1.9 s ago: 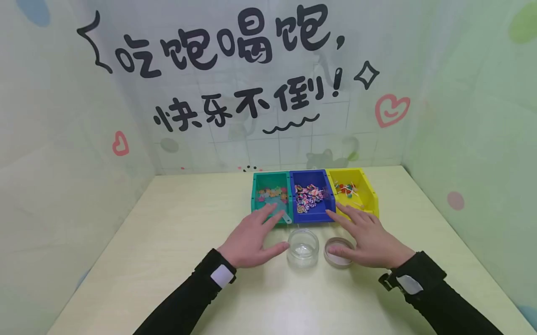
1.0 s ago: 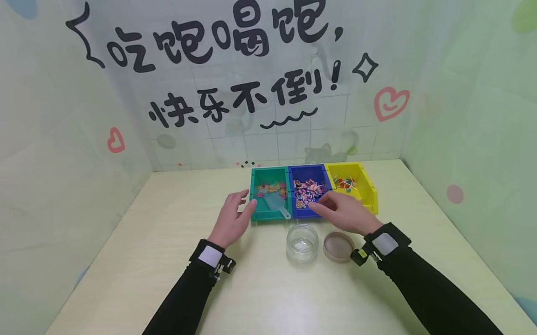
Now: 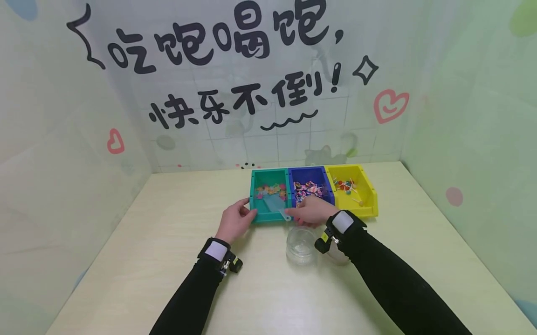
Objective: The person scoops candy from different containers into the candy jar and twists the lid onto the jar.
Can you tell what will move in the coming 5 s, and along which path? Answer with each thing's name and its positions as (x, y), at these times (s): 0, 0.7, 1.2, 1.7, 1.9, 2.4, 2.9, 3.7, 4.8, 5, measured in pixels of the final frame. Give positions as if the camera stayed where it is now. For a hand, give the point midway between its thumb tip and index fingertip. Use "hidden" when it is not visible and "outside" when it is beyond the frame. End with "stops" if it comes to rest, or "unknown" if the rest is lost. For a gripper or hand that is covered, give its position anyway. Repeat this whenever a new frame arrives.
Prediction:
translucent plastic scoop: (277, 206) (276, 206) (280, 204) (280, 200) (276, 201) (269, 195) (275, 190) (266, 199) (274, 200) (275, 199)
right hand: (287, 217) (283, 218) (284, 214) (282, 198) (276, 197) (266, 202) (275, 190) (273, 200) (285, 196) (287, 196)

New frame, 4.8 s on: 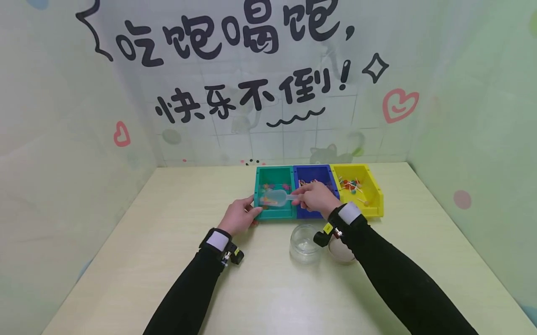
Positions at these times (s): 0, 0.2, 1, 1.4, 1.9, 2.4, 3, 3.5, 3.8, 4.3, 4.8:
translucent plastic scoop: (279, 197) (280, 197) (283, 193) (286, 190) (294, 187) (302, 188) (316, 188) (329, 188) (337, 190) (340, 196) (338, 205)
left hand: (256, 199) (256, 199) (256, 199) (256, 200) (256, 199) (256, 200) (260, 193) (287, 216) (296, 230) (299, 236) (300, 236)
right hand: (291, 194) (292, 194) (297, 193) (303, 190) (312, 184) (320, 184) (333, 184) (345, 181) (352, 180) (355, 183) (351, 187)

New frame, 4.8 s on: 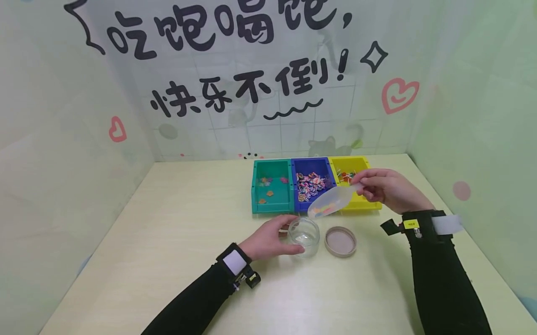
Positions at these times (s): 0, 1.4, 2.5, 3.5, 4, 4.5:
translucent plastic scoop: (335, 199) (324, 207) (322, 207) (327, 173) (332, 170) (334, 173)
left hand: (297, 231) (298, 231) (288, 211) (261, 178) (251, 177) (250, 182)
right hand: (349, 181) (338, 188) (338, 188) (346, 165) (349, 160) (346, 160)

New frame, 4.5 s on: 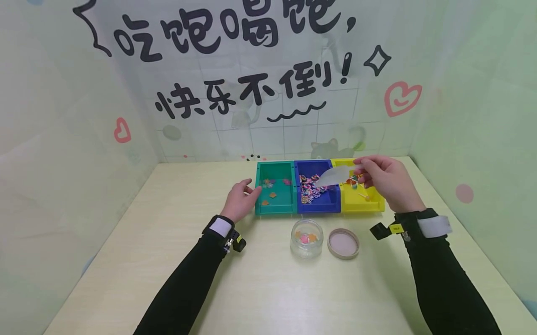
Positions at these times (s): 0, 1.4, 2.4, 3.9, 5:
translucent plastic scoop: (337, 175) (324, 186) (321, 190) (317, 191) (314, 186)
right hand: (350, 162) (319, 189) (321, 196) (316, 200) (313, 195)

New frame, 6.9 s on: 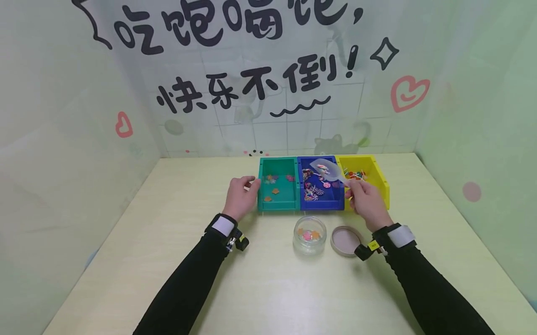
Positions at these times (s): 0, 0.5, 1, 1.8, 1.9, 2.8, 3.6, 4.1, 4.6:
translucent plastic scoop: (330, 171) (332, 179) (338, 180) (345, 186) (345, 188) (339, 204) (335, 205) stops
left hand: (254, 178) (255, 177) (266, 188) (298, 221) (300, 225) stops
right hand: (341, 181) (353, 181) (360, 178) (366, 178) (365, 179) (356, 187) (352, 188) (351, 191) (352, 197)

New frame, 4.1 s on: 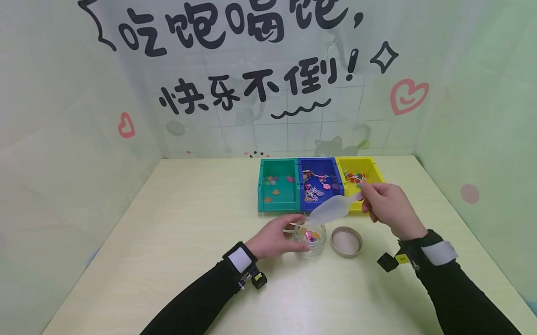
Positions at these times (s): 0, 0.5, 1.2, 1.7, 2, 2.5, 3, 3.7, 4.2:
translucent plastic scoop: (333, 207) (332, 208) (333, 187) (343, 173) (353, 164) (364, 157) (369, 160) (373, 170) (372, 183)
left hand: (302, 229) (302, 229) (300, 219) (284, 196) (273, 185) (257, 180) (258, 183) (261, 186) (262, 186)
right hand: (351, 192) (352, 198) (353, 195) (359, 186) (367, 178) (376, 170) (378, 172) (376, 178) (372, 188)

